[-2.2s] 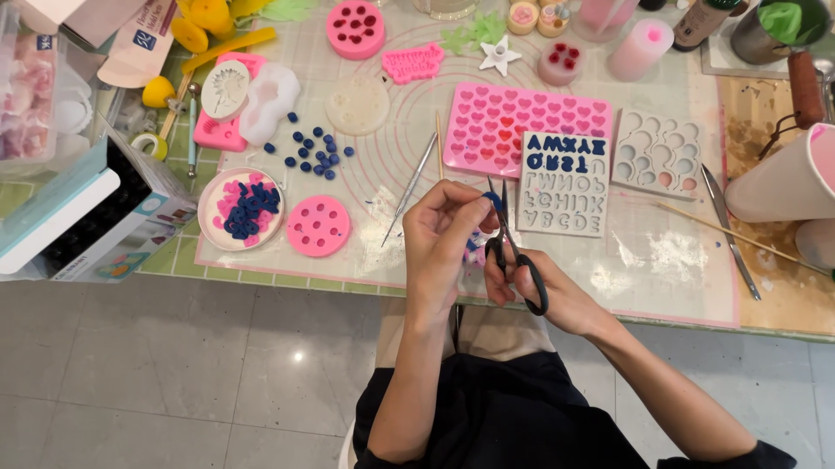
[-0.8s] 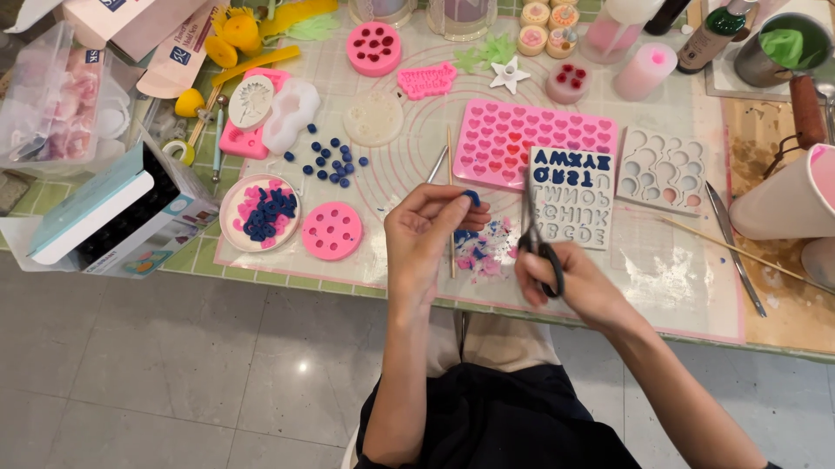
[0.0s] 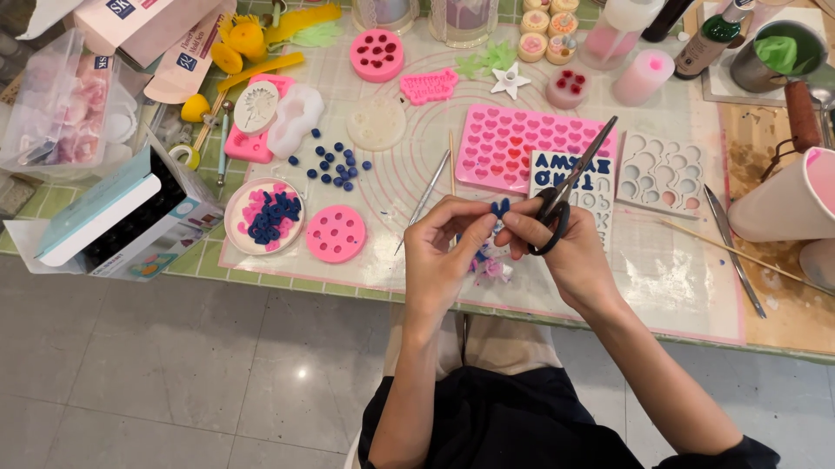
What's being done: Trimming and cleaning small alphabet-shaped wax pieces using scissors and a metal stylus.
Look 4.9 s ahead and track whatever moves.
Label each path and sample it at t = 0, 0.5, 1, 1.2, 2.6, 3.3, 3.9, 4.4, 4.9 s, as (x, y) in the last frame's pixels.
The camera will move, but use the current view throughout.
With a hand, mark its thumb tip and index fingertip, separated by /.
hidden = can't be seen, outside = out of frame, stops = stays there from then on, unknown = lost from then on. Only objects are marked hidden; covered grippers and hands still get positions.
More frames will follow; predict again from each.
black-handled scissors: (565, 190) (572, 190) (568, 188) (545, 213) (529, 249) (528, 246) (535, 177) (524, 190) (516, 249)
blue wax letter U: (500, 208) (500, 211) (500, 205) (482, 197) (496, 197) (492, 195) (471, 204) (461, 201) (460, 205)
left hand: (492, 222)/(492, 209) (491, 219)/(494, 213) (494, 214)/(495, 202) (467, 200)/(470, 191) (484, 196)/(485, 186) (478, 196)/(480, 183) (465, 208)/(464, 191) (446, 204)/(453, 201) (449, 198)/(452, 202)
right hand: (514, 219)/(506, 218) (515, 219)/(508, 210) (513, 218)/(505, 217) (529, 237)/(522, 253) (519, 282)/(552, 298) (521, 270)/(541, 298) (488, 204)/(477, 207) (506, 209)/(501, 245) (512, 281)/(548, 284)

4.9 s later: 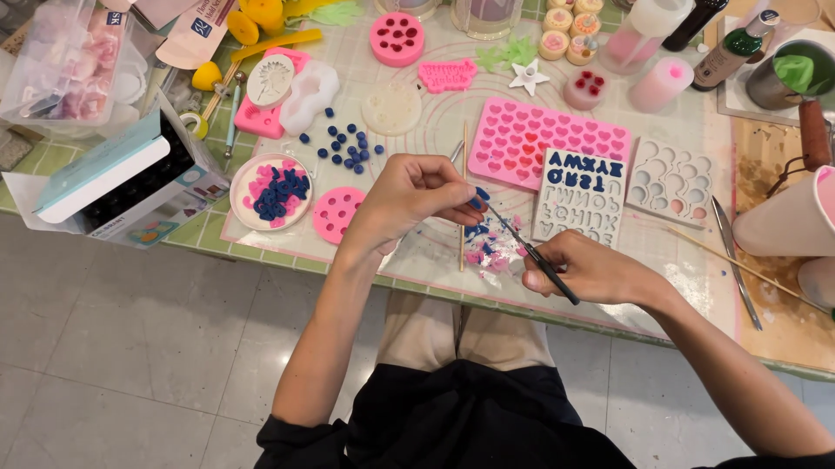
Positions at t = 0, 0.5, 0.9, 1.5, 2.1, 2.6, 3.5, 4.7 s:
black-handled scissors: (527, 248) (531, 245) (532, 241) (567, 176) (554, 168) (547, 191) (642, 193) (660, 155)
blue wax letter U: (479, 198) (486, 202) (489, 202) (487, 194) (492, 200) (403, 182) hidden hidden
left hand: (468, 189)/(470, 194) (476, 193)/(476, 199) (479, 193)/(480, 197) (476, 194)/(479, 193) (491, 211)/(490, 186) (399, 196)/(391, 175) (387, 176)/(381, 159) (566, 195)/(573, 171)
right hand: (523, 279)/(557, 285) (524, 279)/(559, 291) (522, 274)/(561, 290) (520, 211)/(509, 207) (508, 196)/(500, 204) (519, 207)/(519, 206) (598, 199)/(594, 197) (643, 176)/(646, 171)

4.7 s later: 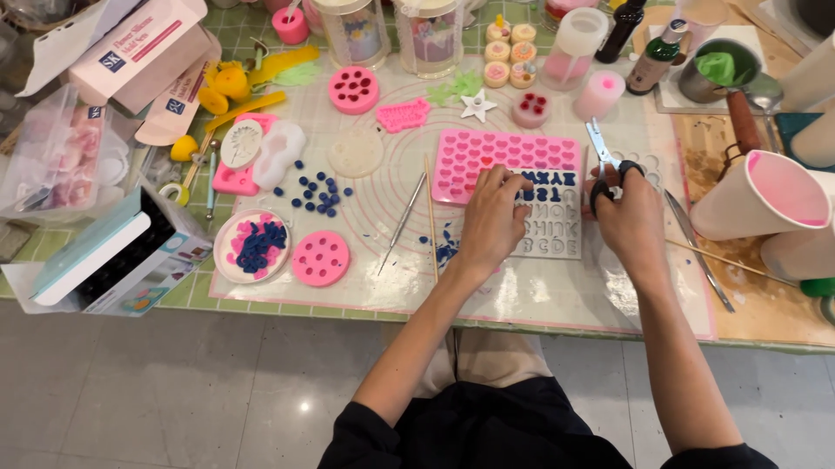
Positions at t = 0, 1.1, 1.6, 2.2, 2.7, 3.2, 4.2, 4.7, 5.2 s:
black-handled scissors: (607, 162) (621, 169) (632, 171) (617, 176) (624, 183) (619, 184) (531, 214) (505, 233) (508, 256)
blue wax letter T: (556, 194) (556, 194) (556, 194) (556, 194) (559, 188) (544, 189) (462, 219) (504, 231) (464, 216)
white silicone alphabet mold: (544, 212) (546, 203) (555, 199) (561, 199) (563, 202) (558, 202) (539, 209) stops
left hand: (526, 211)/(527, 188) (524, 210)/(521, 188) (537, 213)/(551, 185) (557, 206)/(557, 180) (564, 197)/(560, 180) (554, 183)/(553, 177) (450, 222)/(459, 216) (490, 237)/(494, 231) (445, 218)/(453, 212)
right hand: (595, 183)/(598, 177) (579, 194)/(592, 189) (587, 205)/(603, 194) (578, 204)/(596, 192) (579, 209)/(612, 202) (585, 202)/(603, 198) (526, 235)/(525, 233) (489, 259)/(494, 252) (494, 286)/(509, 283)

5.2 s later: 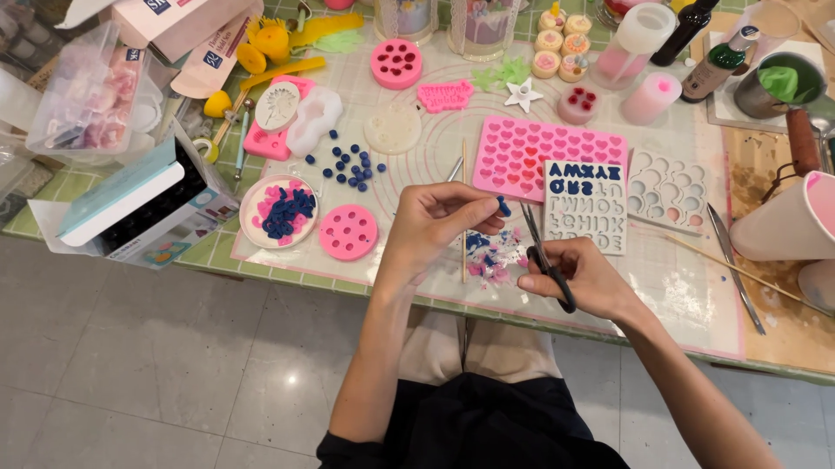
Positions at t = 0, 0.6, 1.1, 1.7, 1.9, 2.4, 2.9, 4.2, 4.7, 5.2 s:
black-handled scissors: (540, 253) (535, 248) (537, 245) (539, 235) (549, 198) (535, 185) (516, 245) (524, 247) (529, 259) (530, 263)
blue wax letter T: (504, 207) (505, 203) (505, 203) (499, 204) (485, 203) (490, 224) (492, 208) (500, 210) (490, 227) (484, 234)
left hand: (488, 206)/(497, 201) (492, 198)/(500, 196) (494, 199)/(500, 196) (486, 200)/(493, 199) (474, 205)/(479, 201) (479, 228)/(483, 225) (485, 218)/(491, 220) (493, 221)/(495, 222) (481, 233)/(482, 231) (474, 239)/(473, 240)
right hand: (523, 282)/(536, 280) (517, 275)/(537, 288) (517, 270)/(556, 290) (519, 256)/(536, 281) (511, 230)/(506, 237) (501, 222)/(498, 227) (496, 263)/(505, 270) (509, 271)/(535, 293) (517, 286)/(550, 303) (521, 291)/(565, 305)

